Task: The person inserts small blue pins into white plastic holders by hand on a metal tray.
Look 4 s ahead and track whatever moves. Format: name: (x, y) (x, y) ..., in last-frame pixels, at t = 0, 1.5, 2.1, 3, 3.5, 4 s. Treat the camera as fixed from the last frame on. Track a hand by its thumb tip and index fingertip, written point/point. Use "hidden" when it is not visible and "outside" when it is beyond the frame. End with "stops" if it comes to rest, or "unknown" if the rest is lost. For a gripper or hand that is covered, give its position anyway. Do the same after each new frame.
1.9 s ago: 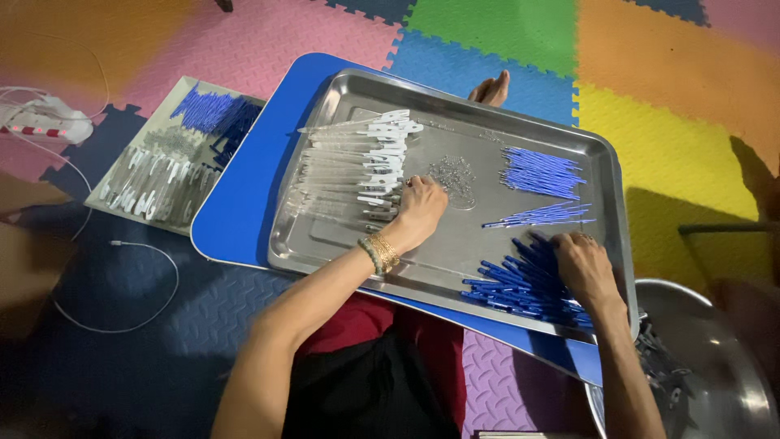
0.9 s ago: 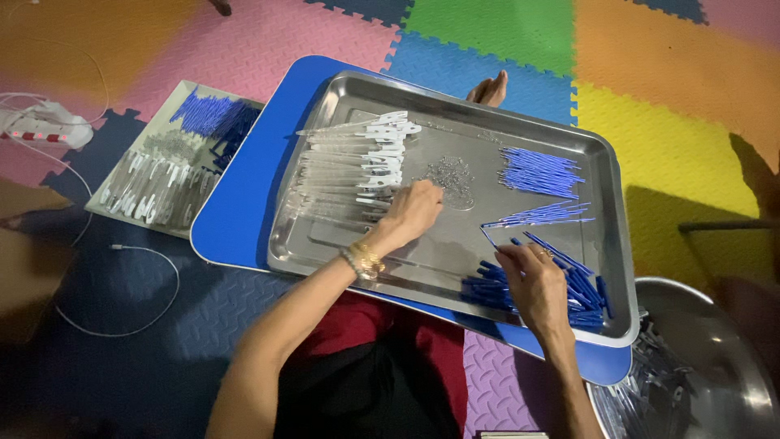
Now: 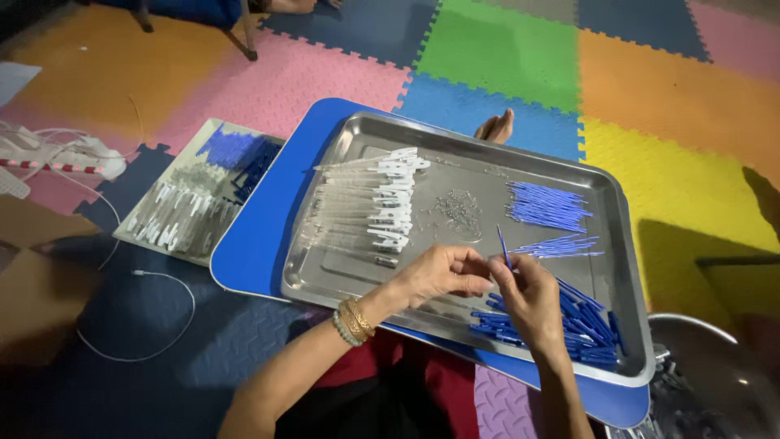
thin blue pen refill: (505, 251) (474, 276) (481, 275) (475, 282) (478, 278) (490, 271)
clear pen barrel with white clip: hidden hidden hidden (370, 253) (427, 251) (440, 254)
small metal spring: (485, 267) (464, 252) (477, 252) (465, 261) (463, 258) (469, 254)
left hand: (490, 286)/(490, 270) (473, 270)/(477, 260) (437, 274)/(443, 249) (370, 263)/(388, 254) (436, 263)/(451, 244) (450, 263)/(469, 244)
right hand: (496, 261)/(494, 265) (477, 299)/(475, 289) (487, 296)/(474, 291) (483, 304)/(470, 297) (492, 303)/(482, 302) (509, 298)/(502, 290)

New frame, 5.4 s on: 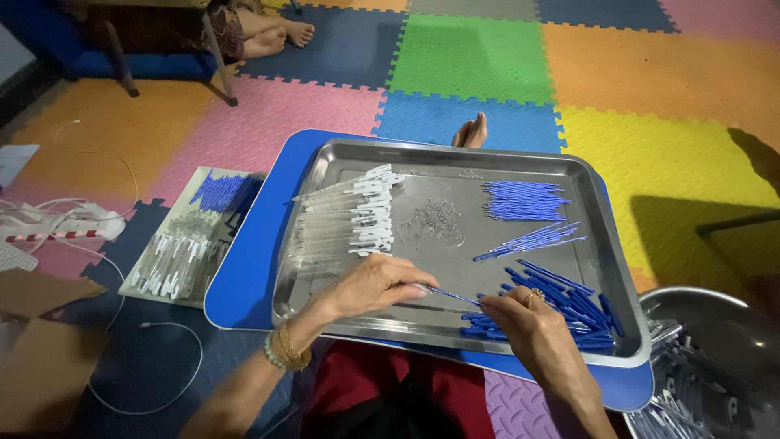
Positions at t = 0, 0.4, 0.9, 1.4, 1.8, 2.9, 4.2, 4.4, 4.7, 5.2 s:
clear pen barrel with white clip: (407, 287) (407, 288) (418, 299) (422, 294) (412, 255) (437, 274) (450, 277) (448, 278) (450, 282) (454, 283)
dark blue pen plunger: hidden hidden hidden hidden hidden (487, 282) (502, 268) (496, 269) stops
left hand: (423, 292)/(438, 285) (421, 292)/(435, 286) (436, 303)/(449, 297) (442, 314)/(456, 289) (424, 262)/(431, 236) (464, 283)/(467, 279) (464, 285)/(472, 261) (462, 288)/(471, 265) (464, 291)/(474, 268) (467, 293)/(477, 272)
right hand: (488, 315)/(483, 301) (490, 315)/(484, 303) (479, 315)/(470, 297) (481, 296)/(475, 255) (507, 310)/(510, 299) (477, 289)/(478, 275) (518, 259)/(515, 253) (507, 267)/(503, 256) (500, 271)/(497, 262) (495, 273)/(499, 263)

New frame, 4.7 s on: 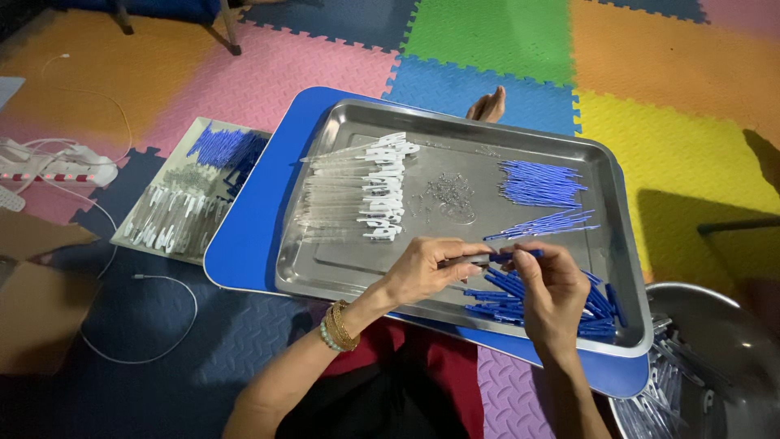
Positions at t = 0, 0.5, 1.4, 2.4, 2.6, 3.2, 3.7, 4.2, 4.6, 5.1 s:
clear pen barrel with white clip: (464, 260) (468, 261) (467, 261) (470, 269) (475, 265) (469, 269) stops
dark blue pen plunger: (513, 256) (513, 256) (500, 257) (501, 267) (508, 262) (513, 268) (510, 271) (504, 273) (499, 275) (493, 263)
left hand: (478, 270)/(491, 248) (481, 273)/(493, 252) (473, 276)/(484, 252) (477, 286)/(492, 263) (469, 281)/(483, 259) (467, 286)/(479, 265) (465, 287)/(478, 269) (467, 289)/(480, 272) (463, 291)/(475, 272) (460, 274)/(474, 275)
right hand: (519, 253)/(517, 244) (513, 255)/(517, 245) (500, 257)/(512, 250) (507, 266)/(506, 266) (513, 259)/(513, 259) (531, 263)/(525, 264) (528, 270)/(524, 268) (510, 276)/(504, 273) (509, 276)/(504, 275) (503, 273)/(499, 259)

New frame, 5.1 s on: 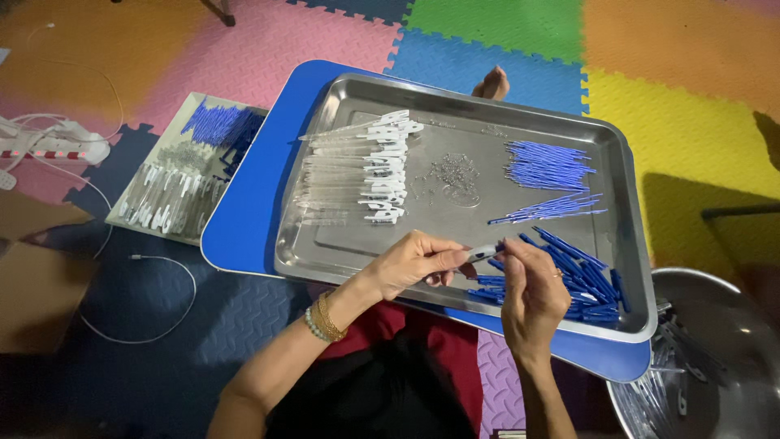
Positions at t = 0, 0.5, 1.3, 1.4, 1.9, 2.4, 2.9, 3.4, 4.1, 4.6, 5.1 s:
dark blue pen plunger: (505, 219) (505, 219) (505, 219) (505, 219) (511, 230) (467, 248) stops
thin blue pen refill: hidden hidden hidden hidden hidden hidden hidden hidden (567, 225) (526, 221) (478, 216)
clear pen barrel with white clip: hidden hidden hidden hidden hidden hidden hidden (366, 225) (363, 223) (391, 216) (390, 239)
left hand: (465, 259)/(479, 259) (476, 248)/(483, 256) (486, 226)/(482, 227) (495, 226)/(486, 224) (485, 235)/(485, 234) (443, 236)/(445, 234) (372, 229)/(378, 220) (375, 231)/(377, 222) (377, 218)/(385, 208) (401, 222)/(417, 213) (411, 244)/(421, 235)
right hand: (510, 259)/(506, 244) (523, 254)/(523, 229) (744, 378)/(760, 385) (745, 359)/(760, 364) (538, 241)/(535, 227) (513, 239)/(511, 232) (429, 212)/(427, 199) (460, 218)/(457, 212) (528, 227)/(523, 220) (509, 225)/(496, 212) (483, 220)/(476, 214)

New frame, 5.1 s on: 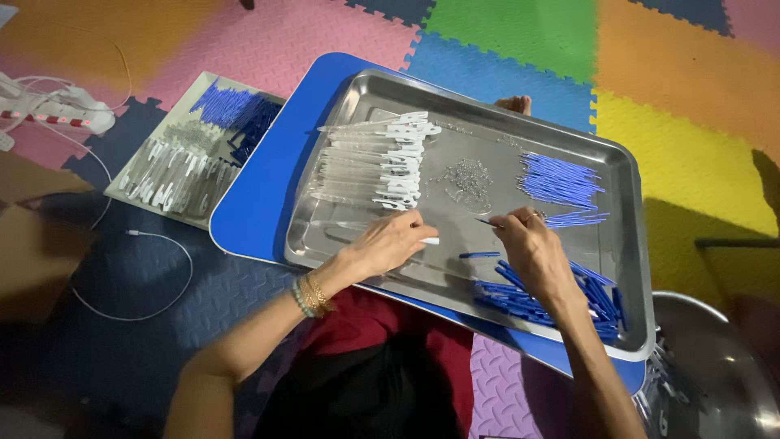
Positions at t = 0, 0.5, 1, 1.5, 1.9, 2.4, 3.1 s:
thin blue pen refill: (494, 224) (517, 238) (515, 242) (514, 234) (516, 231) (516, 233) hidden
left hand: (423, 246)/(433, 238) (472, 231)/(467, 230) (493, 227)/(495, 224) (504, 209)/(502, 201) (507, 210)/(504, 202) (508, 218)/(505, 209) (410, 267)/(415, 251)
right hand: (498, 229)/(492, 222) (524, 246)/(520, 241) (516, 248)/(516, 244) (514, 240)/(517, 237) (516, 236)/(516, 236) (516, 235)/(517, 232) (476, 257)/(469, 257)

